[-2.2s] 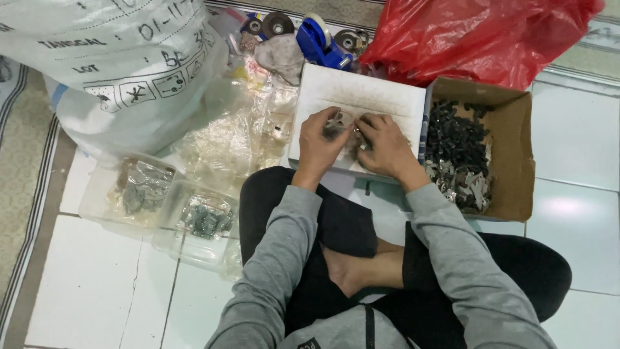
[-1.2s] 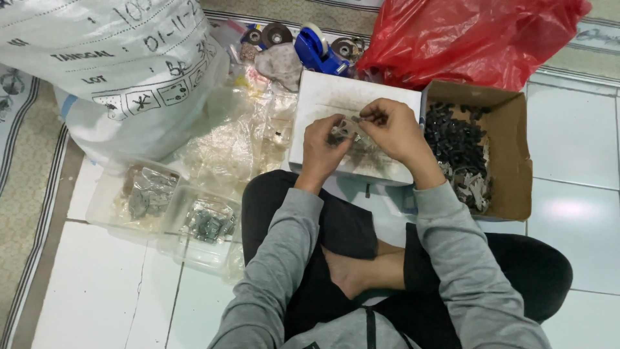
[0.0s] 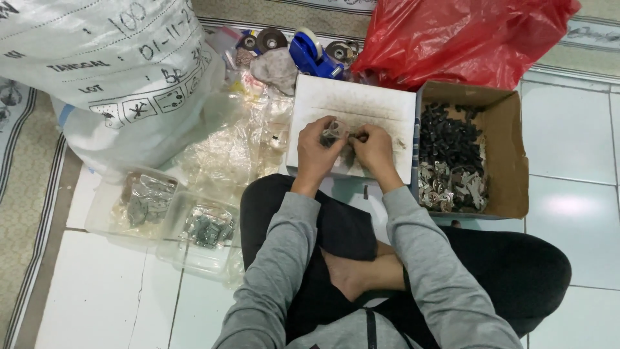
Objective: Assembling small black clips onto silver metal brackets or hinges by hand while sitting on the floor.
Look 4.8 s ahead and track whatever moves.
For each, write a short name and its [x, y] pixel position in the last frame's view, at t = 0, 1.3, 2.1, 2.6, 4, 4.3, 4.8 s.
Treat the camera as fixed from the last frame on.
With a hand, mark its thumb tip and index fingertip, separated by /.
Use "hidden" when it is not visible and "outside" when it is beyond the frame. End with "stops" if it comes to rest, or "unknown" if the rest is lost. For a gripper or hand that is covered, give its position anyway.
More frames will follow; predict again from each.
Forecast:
small clear bag of silver brackets: [333, 133] [336, 135] [338, 136] [354, 136] [359, 146] [359, 147] [349, 156]
left hand: [347, 134]/[334, 117] [350, 134]/[340, 120] [353, 140]/[341, 121] [352, 143]/[352, 126] [357, 163]/[363, 160] [352, 163]/[357, 165] [350, 165]/[342, 159]
right hand: [352, 140]/[354, 135] [358, 146]/[359, 141] [344, 126]/[344, 124] [359, 138]/[352, 124] [370, 164]/[367, 164] [366, 167]/[368, 169] [359, 162]/[361, 136]

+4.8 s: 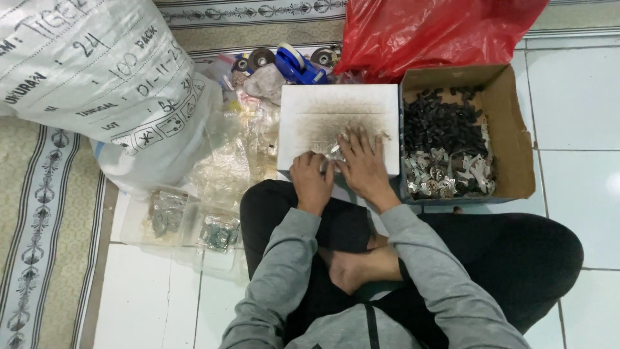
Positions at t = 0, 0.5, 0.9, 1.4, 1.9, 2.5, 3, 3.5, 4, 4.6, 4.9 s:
small clear bag of silver brackets: [334, 155] [345, 151] [348, 151] [238, 210] [217, 226] [219, 231] stops
left hand: [331, 163]/[324, 159] [332, 159]/[333, 152] [340, 156]/[340, 150] [216, 228]/[220, 221] [235, 235]/[228, 230] [334, 192]/[330, 184] [343, 198]/[335, 191] [426, 176]/[432, 168] [418, 175]/[413, 178] [419, 181]/[412, 179] [429, 171]/[427, 173]
right hand: [336, 159]/[337, 135] [347, 153]/[354, 139] [355, 146]/[357, 150] [237, 200]/[237, 194] [243, 229]/[237, 205] [374, 198]/[369, 185] [414, 185]/[413, 161] [411, 188]/[411, 178] [443, 167]/[443, 171] [448, 164]/[447, 168] [452, 162]/[449, 169]

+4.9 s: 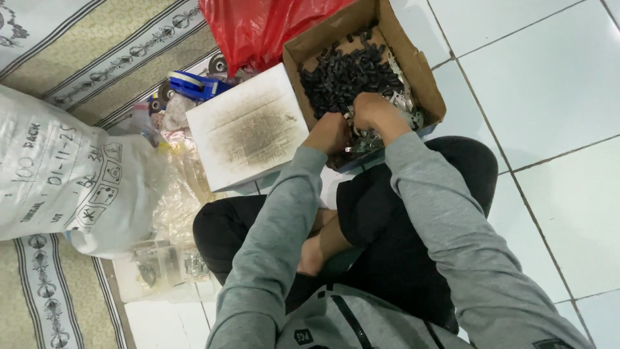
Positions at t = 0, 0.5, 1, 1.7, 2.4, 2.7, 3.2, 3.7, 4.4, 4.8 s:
bunch of silver metal brackets: hidden [343, 115] [327, 110] [245, 128] [245, 135] stops
left hand: [346, 134]/[347, 137] [344, 122]/[345, 116] [329, 111]/[327, 102] [233, 137]/[229, 126] [228, 148]/[227, 130] [303, 135]/[312, 128] [315, 114]/[321, 111] [316, 117]/[322, 120] [324, 114]/[330, 113] [339, 126]/[342, 109]
right hand: [361, 118]/[364, 125] [344, 127]/[339, 121] [331, 110]/[333, 105] [256, 129]/[250, 122] [294, 107]/[283, 101] [363, 132]/[358, 124] [339, 132]/[333, 121] [342, 145]/[340, 137] [340, 141]/[341, 138] [347, 127]/[344, 120]

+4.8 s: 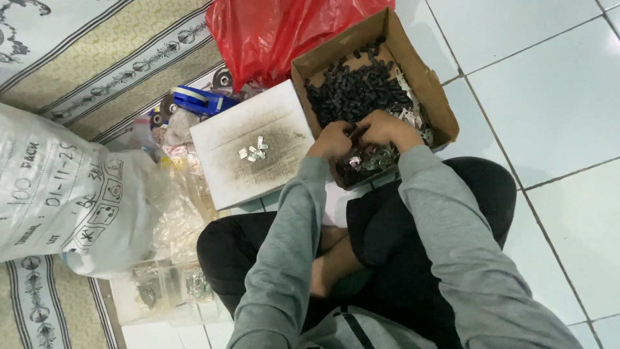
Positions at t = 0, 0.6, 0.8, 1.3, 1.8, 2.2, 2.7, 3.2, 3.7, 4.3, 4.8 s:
bunch of silver metal brackets: [355, 134] [362, 133] [366, 136] [361, 125] [348, 115] [289, 139] [248, 149] hidden hidden hidden hidden
left hand: [348, 141]/[351, 124] [358, 138]/[356, 126] [361, 139]/[363, 131] [361, 124]/[362, 124] [344, 119]/[345, 116] [285, 143]/[284, 135] [237, 152]/[237, 144] [277, 166]/[280, 160] [313, 172]/[318, 168] [350, 144]/[351, 146] [355, 158]/[355, 153]
right hand: [359, 144]/[354, 136] [367, 141]/[366, 128] [366, 146]/[370, 128] [354, 126]/[359, 114] [349, 119]/[352, 106] [293, 135]/[291, 126] [252, 139]/[247, 135] [376, 126]/[373, 121] [356, 167]/[340, 149] [371, 147]/[371, 140] [369, 143]/[377, 138]

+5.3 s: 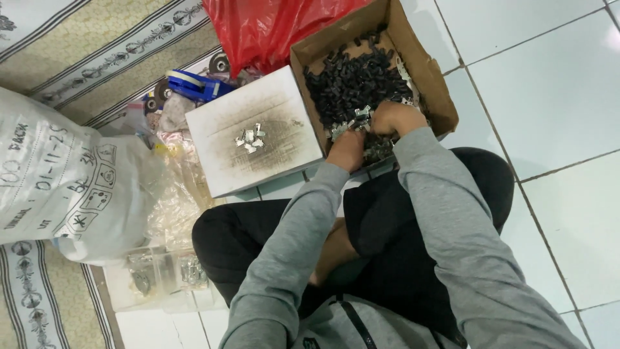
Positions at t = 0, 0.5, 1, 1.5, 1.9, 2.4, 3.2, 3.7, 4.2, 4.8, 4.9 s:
bunch of silver metal brackets: hidden [364, 126] [351, 123] [346, 115] [331, 111] [253, 131] [251, 134] hidden hidden hidden hidden
left hand: [357, 148]/[359, 142] [360, 141]/[361, 135] [348, 116]/[351, 110] [346, 119]/[346, 107] [327, 112]/[327, 103] [244, 139]/[243, 127] [240, 148]/[239, 131] [293, 142]/[297, 129] [356, 139]/[357, 141] [355, 135]/[353, 139] [355, 132]/[358, 119]
right hand: [376, 127]/[383, 130] [377, 126]/[377, 132] [354, 129]/[347, 118] [346, 122]/[346, 113] [331, 111]/[336, 105] [260, 133]/[260, 127] [266, 136]/[255, 120] [374, 123]/[371, 110] [379, 130]/[380, 123] [374, 125]/[372, 114] [374, 126]/[368, 117]

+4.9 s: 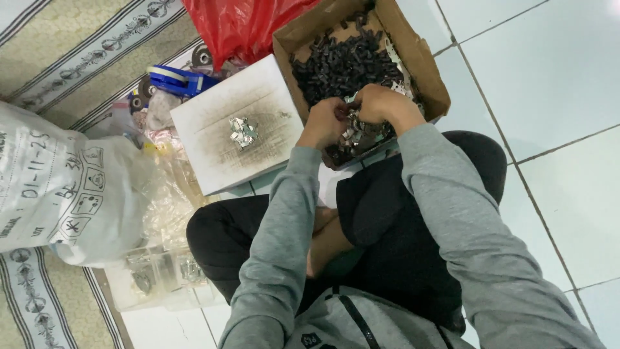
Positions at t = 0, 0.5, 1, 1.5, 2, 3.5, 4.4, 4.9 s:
bunch of silver metal brackets: [352, 113] [339, 111] [287, 121] [239, 129] hidden hidden hidden hidden
small empty clear plastic bag: hidden hidden hidden hidden hidden hidden [173, 191] [236, 194]
left hand: [344, 123]/[348, 109] [338, 112]/[332, 98] [252, 140]/[244, 132] [235, 153]/[223, 140] [235, 152]/[226, 139] [185, 162]/[188, 159] [161, 181]/[161, 178] [240, 188]/[228, 176]
right hand: [363, 117]/[357, 107] [340, 109]/[339, 105] [290, 118]/[290, 114] [247, 116]/[237, 111] [254, 133]/[244, 122] [251, 137]/[241, 131] [251, 143]/[242, 131] [246, 197]/[243, 196]

